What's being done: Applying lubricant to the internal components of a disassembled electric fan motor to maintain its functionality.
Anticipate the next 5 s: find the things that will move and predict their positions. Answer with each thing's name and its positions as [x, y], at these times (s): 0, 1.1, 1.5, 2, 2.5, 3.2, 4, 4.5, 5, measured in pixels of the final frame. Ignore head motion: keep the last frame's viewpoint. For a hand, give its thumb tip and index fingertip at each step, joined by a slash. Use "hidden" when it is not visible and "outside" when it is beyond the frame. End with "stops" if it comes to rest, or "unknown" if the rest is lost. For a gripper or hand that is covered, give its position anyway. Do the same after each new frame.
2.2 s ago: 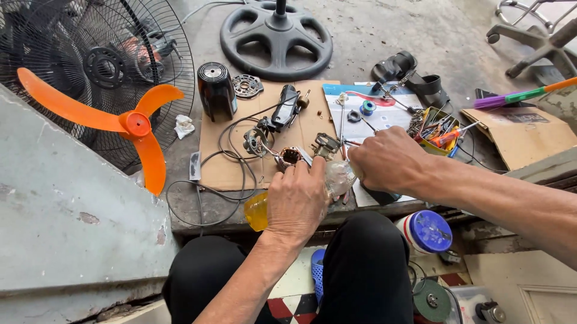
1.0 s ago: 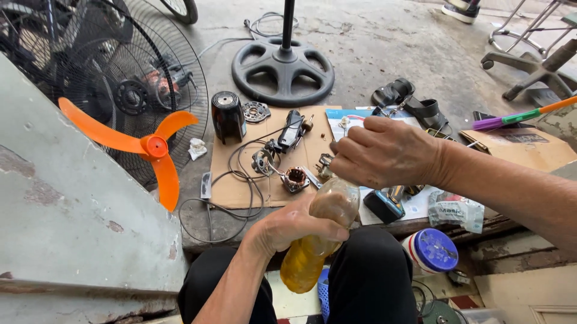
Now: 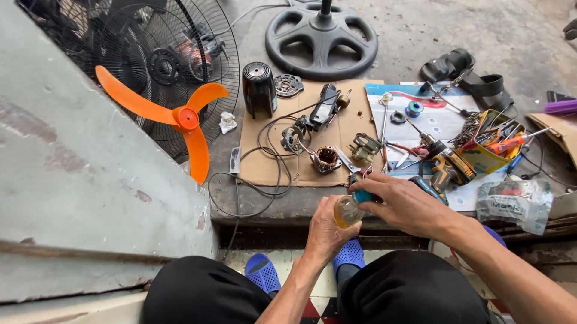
clear plastic bottle of yellow oil: [347, 212] [322, 185] [331, 193] [391, 203] [425, 210] [327, 184] [315, 193] [327, 178] [291, 189]
blue bottle cap: [362, 195] [351, 186] stops
left hand: [361, 225]/[351, 200] [340, 193]/[323, 170] [350, 200]/[334, 174] [327, 167]/[317, 181] [288, 202]/[286, 183] [257, 203]/[248, 191] [194, 158]/[186, 161] unknown
right hand: [362, 206]/[351, 191] [348, 205]/[350, 185] [329, 215]/[337, 176] [370, 221]/[387, 205] [401, 225]/[420, 209] [315, 199]/[327, 176] [310, 199]/[313, 177] [332, 191]/[339, 165] [395, 252]/[394, 249]

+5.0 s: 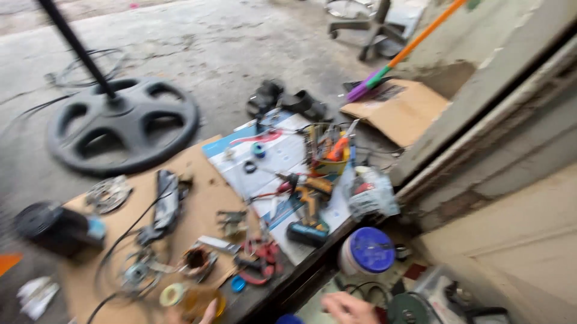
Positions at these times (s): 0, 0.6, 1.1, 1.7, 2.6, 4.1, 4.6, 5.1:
clear plastic bottle of yellow oil: [194, 301] [197, 182] [201, 199] [196, 200] [210, 184] [74, 254] [91, 234] [101, 244]
folded brown cardboard with black print: [398, 110] [398, 110] [418, 91] [412, 71] [378, 36] hidden hidden [347, 32]
left hand: [222, 296]/[195, 288] [217, 193]/[199, 185] [225, 203]/[208, 188] [223, 203]/[207, 192] [230, 194]/[212, 197] [94, 242]/[66, 244] [112, 228]/[78, 231] [144, 263]/[115, 267]
right hand: [331, 303]/[328, 298] [393, 139]/[397, 132] [420, 126]/[412, 138] [437, 87]/[438, 86] [457, 41]/[456, 34] unknown

